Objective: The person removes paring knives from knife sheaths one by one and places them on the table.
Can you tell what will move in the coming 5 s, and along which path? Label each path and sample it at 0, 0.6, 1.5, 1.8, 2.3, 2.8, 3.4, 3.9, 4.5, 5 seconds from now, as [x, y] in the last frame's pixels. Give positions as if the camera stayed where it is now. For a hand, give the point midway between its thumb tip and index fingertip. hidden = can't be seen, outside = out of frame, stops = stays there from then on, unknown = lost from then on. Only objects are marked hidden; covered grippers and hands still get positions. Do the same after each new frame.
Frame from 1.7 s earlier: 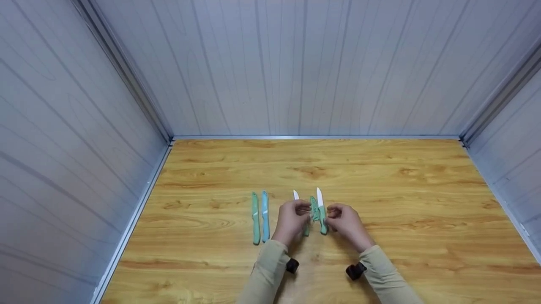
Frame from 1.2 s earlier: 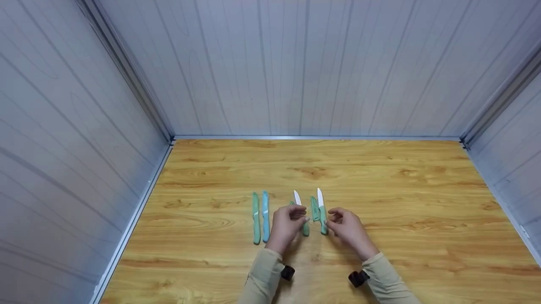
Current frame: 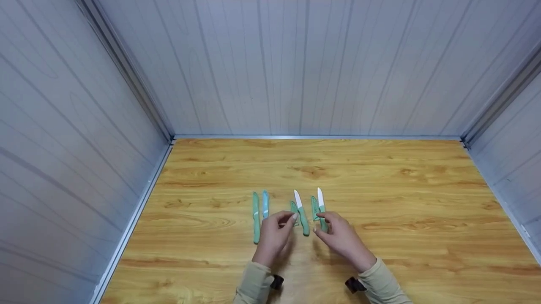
left hand: [294, 212] [285, 212] [274, 216] [271, 217] unknown
right hand: [313, 220] [304, 223] [291, 229] [287, 234] [281, 236] [277, 236] [272, 235] [268, 237] [263, 239] [260, 239]

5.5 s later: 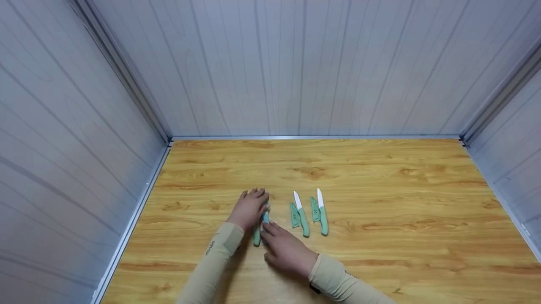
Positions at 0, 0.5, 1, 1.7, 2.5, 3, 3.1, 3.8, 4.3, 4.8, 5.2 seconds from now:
blue-handled paring knife: [265, 219] [265, 219] [266, 218] [266, 217] [269, 216] [272, 214] [273, 214] [276, 214] [284, 217] [295, 222] [299, 227]
blue knife sheath: [268, 205] [268, 205] [267, 207] [267, 207] [267, 206] [268, 201] [268, 201] [272, 208] [278, 212] [287, 217] [290, 225]
left hand: [267, 198] [266, 198] [266, 199] [266, 199] [265, 198] [267, 198] [267, 198] [267, 202] [268, 208] [276, 210] [280, 218]
right hand: [260, 240] [260, 236] [259, 233] [258, 230] [262, 228] [271, 224] [271, 223] [273, 220] [283, 226] [295, 232] [304, 237]

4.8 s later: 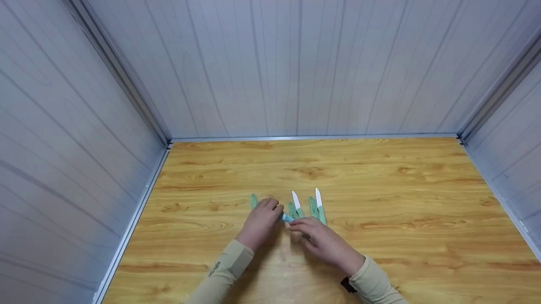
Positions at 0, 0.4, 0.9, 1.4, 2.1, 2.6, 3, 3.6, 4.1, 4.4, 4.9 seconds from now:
blue-handled paring knife: [291, 220] [295, 226] [301, 230] [309, 233] [312, 237] [314, 238] stops
blue knife sheath: [284, 216] [287, 224] [293, 229] [299, 234] [305, 240] [307, 240] stops
left hand: [275, 210] [278, 218] [287, 226] [296, 232] [303, 238] stops
right hand: [293, 232] [302, 236] [310, 238] [314, 241] [315, 238] [316, 236] stops

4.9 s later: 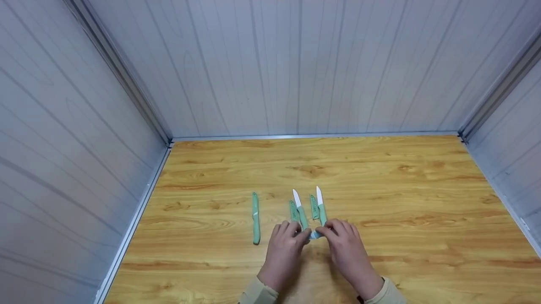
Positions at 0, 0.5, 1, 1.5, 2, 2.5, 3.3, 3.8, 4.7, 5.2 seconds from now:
blue-handled paring knife: [318, 235] [319, 235] [320, 235] [322, 234] [323, 234] [326, 234] [330, 233] [334, 232] [334, 231] [338, 227]
right hand: [319, 232] [320, 232] [321, 232] [323, 232] [324, 232] [327, 231] [331, 230] [335, 230] stops

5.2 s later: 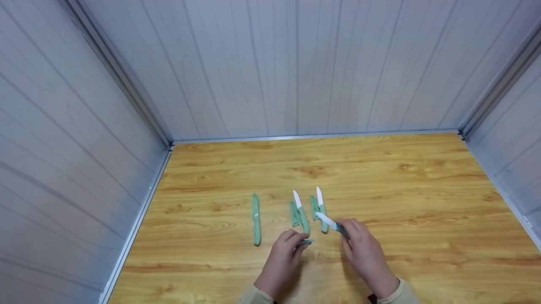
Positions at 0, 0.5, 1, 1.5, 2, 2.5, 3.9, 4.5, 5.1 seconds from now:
blue knife sheath: [304, 242] [303, 243] [306, 245] [311, 241] [312, 241] [314, 240] [321, 236] [328, 225] [331, 216]
left hand: [307, 240] [304, 241] [307, 242] [311, 237] [311, 235] [312, 234] [318, 228] [324, 219] [327, 210]
right hand: [335, 228] [333, 227] [330, 230] [327, 234] [326, 236] [324, 235] [334, 232] [340, 226] [345, 220]

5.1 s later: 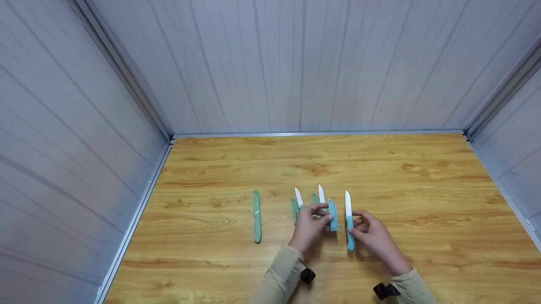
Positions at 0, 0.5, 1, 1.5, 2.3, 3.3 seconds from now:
blue-handled paring knife: [349, 220] [348, 217] [346, 212] stops
right hand: [347, 220] [346, 216] [345, 210] stops

